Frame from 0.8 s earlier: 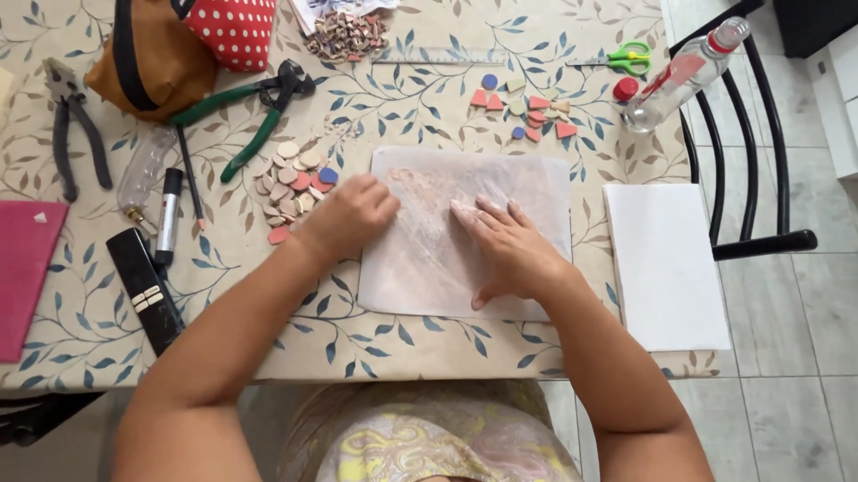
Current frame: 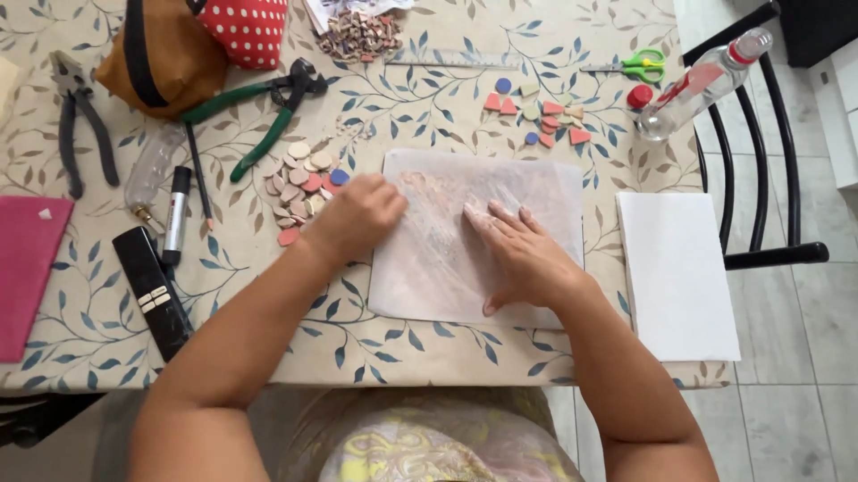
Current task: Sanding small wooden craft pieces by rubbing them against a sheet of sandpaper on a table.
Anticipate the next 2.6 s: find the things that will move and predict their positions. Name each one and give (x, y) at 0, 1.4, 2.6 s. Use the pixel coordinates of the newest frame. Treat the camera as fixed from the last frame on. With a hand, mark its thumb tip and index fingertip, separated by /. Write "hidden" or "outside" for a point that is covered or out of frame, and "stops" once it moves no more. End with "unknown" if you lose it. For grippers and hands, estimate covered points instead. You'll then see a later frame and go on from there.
small wooden craft piece: (402, 204) (434, 237) (417, 196)
left hand: (398, 206)/(392, 214) (435, 243)/(424, 250) (418, 199)/(409, 202)

